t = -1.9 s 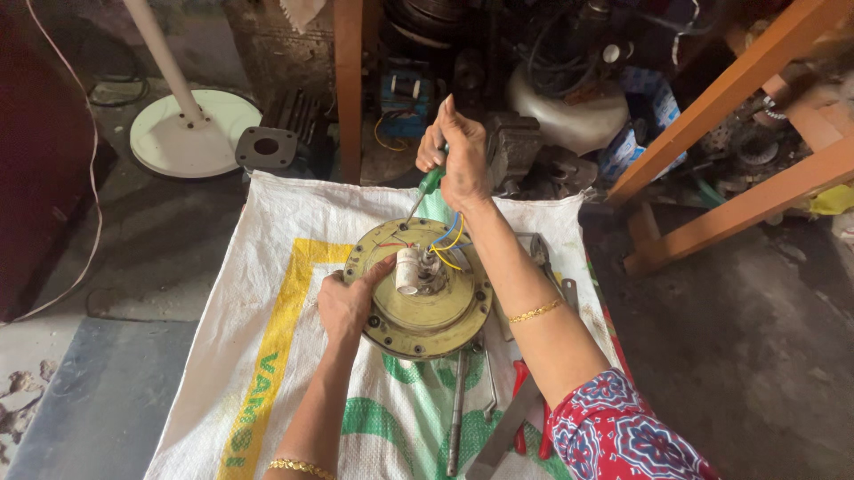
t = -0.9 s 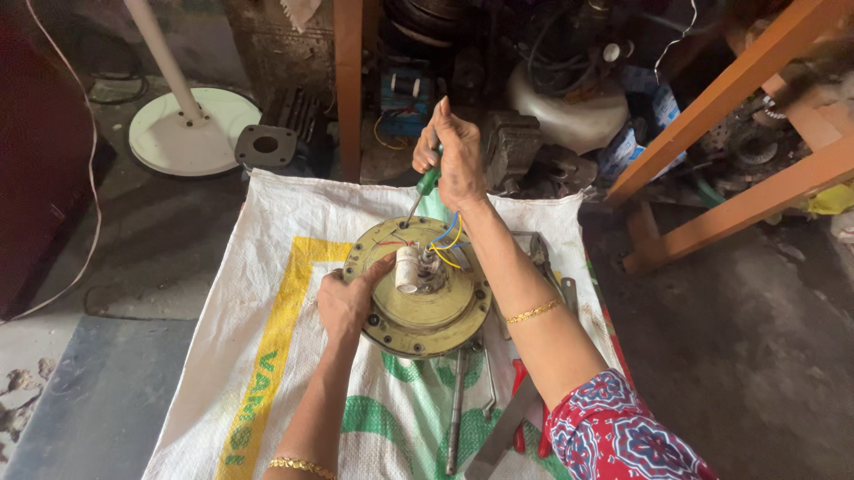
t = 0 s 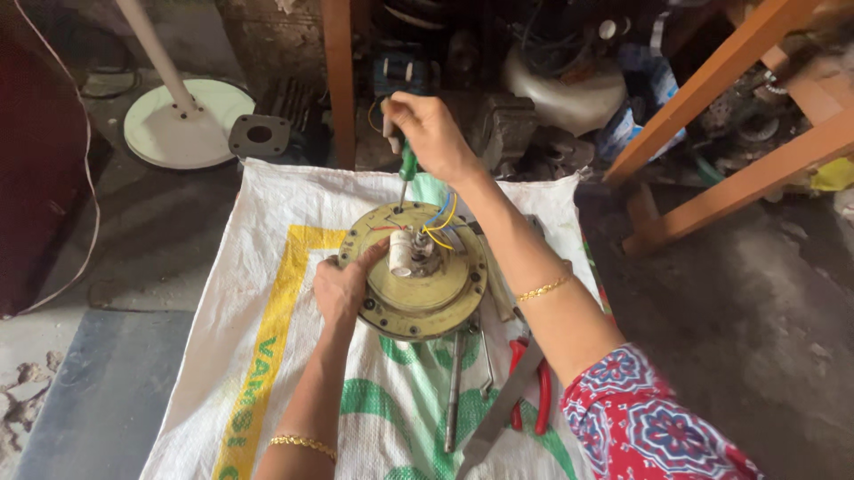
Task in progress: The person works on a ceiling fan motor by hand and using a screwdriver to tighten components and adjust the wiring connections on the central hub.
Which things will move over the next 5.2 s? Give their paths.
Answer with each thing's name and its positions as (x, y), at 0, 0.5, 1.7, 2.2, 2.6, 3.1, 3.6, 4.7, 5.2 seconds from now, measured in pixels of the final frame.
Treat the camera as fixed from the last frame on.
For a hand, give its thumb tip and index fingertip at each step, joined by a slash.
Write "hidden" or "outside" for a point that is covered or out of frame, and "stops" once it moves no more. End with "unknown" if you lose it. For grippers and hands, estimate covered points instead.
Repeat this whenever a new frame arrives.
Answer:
round ceiling fan motor: (412, 271) (413, 268) (408, 277) (385, 268) stops
green-handled screwdriver: (407, 165) (467, 160) hidden hidden (535, 271) (480, 204) (478, 195) (482, 200) (479, 206)
left hand: (383, 246)/(347, 268) (365, 245)/(334, 266) (404, 297)/(343, 294) (346, 230)/(346, 213) (353, 224)/(310, 220) (356, 219)/(320, 234) stops
right hand: (385, 105)/(388, 130) (490, 96)/(495, 92) (451, 231)/(453, 232) (458, 291)/(465, 295) (506, 207)/(500, 212) (485, 130)/(469, 160) (474, 158)/(472, 149) (481, 160)/(478, 155) (474, 170)/(474, 166)

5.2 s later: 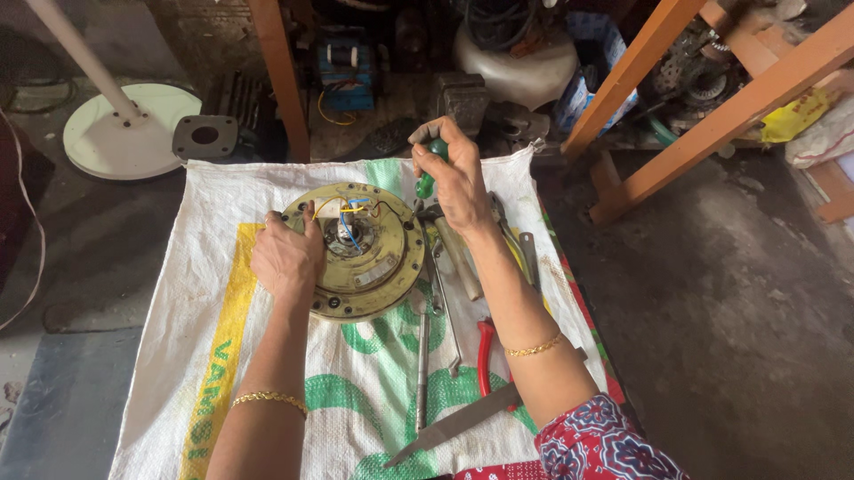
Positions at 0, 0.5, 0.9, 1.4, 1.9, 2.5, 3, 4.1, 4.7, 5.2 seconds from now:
green-handled screwdriver: (424, 184) (431, 180) (414, 187) (472, 352) (458, 275) (460, 219) (439, 164) (431, 163) (431, 161) (426, 166)
left hand: (310, 207)/(281, 232) (313, 210)/(281, 232) (312, 208)/(279, 229) (313, 204)/(280, 226) (274, 209)/(233, 197) (443, 232)/(450, 202) (430, 186)/(424, 163) (419, 192)/(414, 167) (419, 193)/(409, 159) (425, 195)/(417, 173)
right hand: (416, 148)/(415, 144) (407, 141)/(414, 164) (399, 164)/(400, 172) (452, 320)/(460, 299) (450, 234)/(455, 221) (436, 185)/(437, 195) (452, 171)/(442, 128) (410, 158)/(442, 146) (412, 156)/(447, 144) (400, 146)/(408, 152)

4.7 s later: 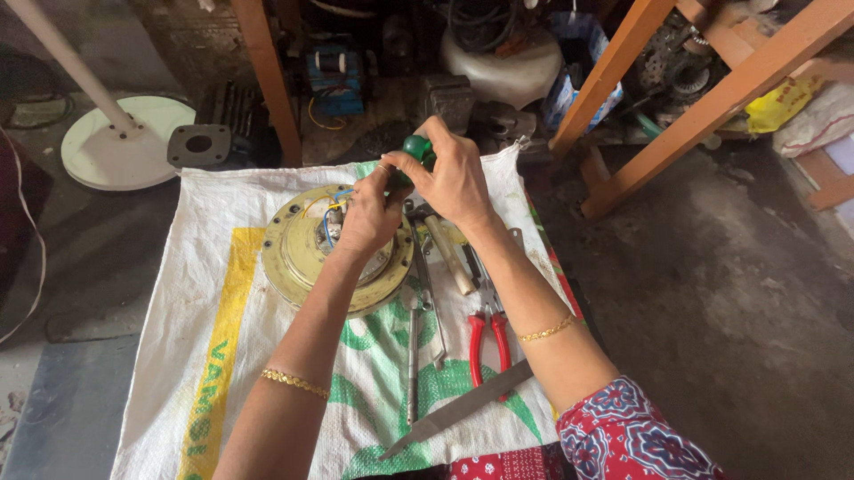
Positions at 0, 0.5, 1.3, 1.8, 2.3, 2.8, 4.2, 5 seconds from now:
green-handled screwdriver: (408, 163) (403, 168) (397, 187) (401, 181) (397, 181) (392, 184) (411, 193) (317, 264)
left hand: (400, 195)/(390, 162) (407, 196)/(398, 176) (300, 225)/(273, 223) (302, 224)/(270, 217) (302, 223)/(268, 220) (300, 222)/(267, 221) (300, 214)/(269, 223) (305, 208)/(272, 220)
right hand: (385, 157)/(419, 145) (373, 148)/(382, 153) (380, 117)/(377, 150) (412, 103)/(401, 133) (405, 102)/(394, 133) (395, 108)/(387, 141) (412, 111)/(419, 137) (300, 200)/(317, 229)

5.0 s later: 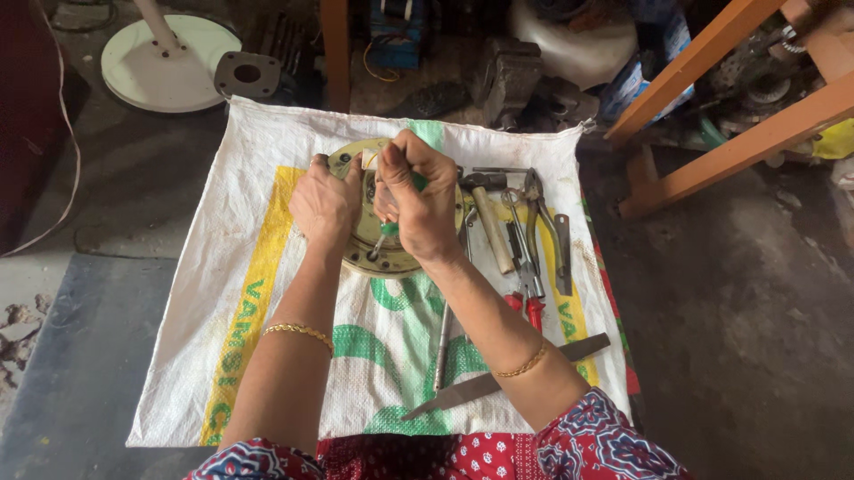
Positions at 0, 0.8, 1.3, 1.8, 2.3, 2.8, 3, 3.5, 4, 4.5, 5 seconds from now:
green-handled screwdriver: (391, 224) (387, 224) (388, 225) (386, 220) (381, 226) (385, 212) (380, 212) (367, 234) (374, 227) hidden hidden
left hand: (361, 157)/(322, 164) (360, 160)/(324, 166) (361, 159)/(321, 163) (362, 164)/(318, 162) (356, 167)/(314, 162) (358, 165)/(315, 162) (359, 168)/(311, 160) (337, 165)/(325, 182) (345, 164)/(308, 177) (355, 165)/(306, 181) (356, 178)/(306, 177)
right hand: (388, 152)/(394, 185) (382, 156)/(388, 193) (381, 158)/(365, 189) (373, 146)/(364, 181) (364, 156)/(359, 190) (393, 120)/(374, 166) (382, 117)/(366, 161) (349, 166)/(345, 208) (364, 158)/(358, 201) (381, 167)/(365, 207) (354, 214)/(341, 233)

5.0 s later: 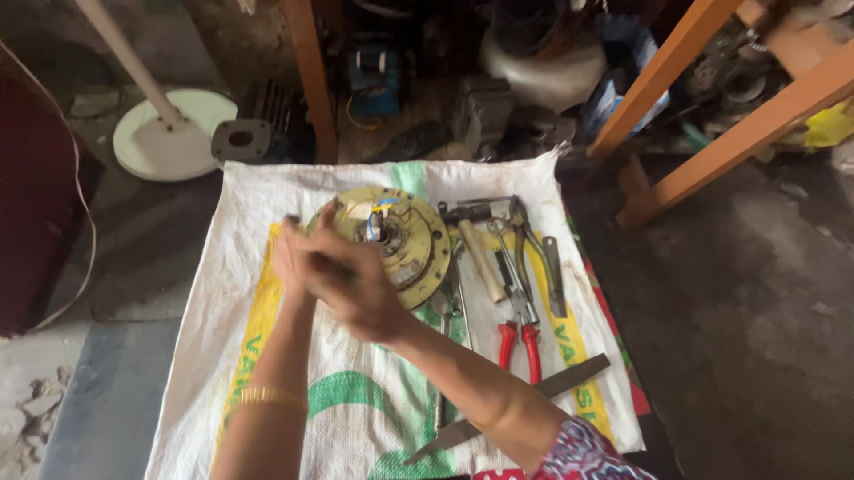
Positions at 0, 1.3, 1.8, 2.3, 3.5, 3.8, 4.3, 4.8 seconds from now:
green-handled screwdriver: hidden hidden (443, 170) (437, 173) (430, 173) stops
left hand: (336, 213)/(291, 217) (360, 179)/(357, 170) (338, 196)/(321, 187) (334, 193)/(320, 188) (330, 192)/(319, 186) (331, 191)/(318, 185) (334, 191)/(308, 207) (345, 196)/(310, 212)
right hand: (306, 252)/(302, 270) (422, 284)/(431, 263) (453, 81)/(432, 121) (465, 87)/(437, 128) (464, 84)/(432, 126) (439, 91)/(414, 126) (404, 107)/(388, 110) (366, 112)/(368, 139)

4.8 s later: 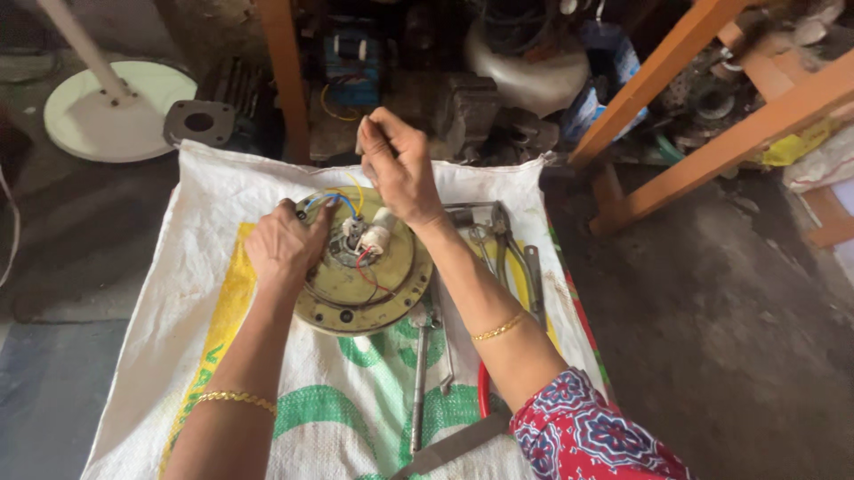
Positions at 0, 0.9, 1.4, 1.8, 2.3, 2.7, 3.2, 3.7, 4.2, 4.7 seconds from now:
green-handled screwdriver: (425, 187) (422, 191) (418, 192) (422, 191) (426, 204) (422, 197) (433, 200) (423, 203) (427, 196) (417, 202)
right hand: (367, 123)/(366, 151) (452, 109)/(432, 140) (416, 113)/(424, 154) (428, 107)/(429, 153) (442, 127)/(444, 174) (430, 110)/(432, 158) (465, 113)/(458, 162) (436, 120)/(437, 166) (460, 117)/(445, 158) (446, 112)/(430, 155)

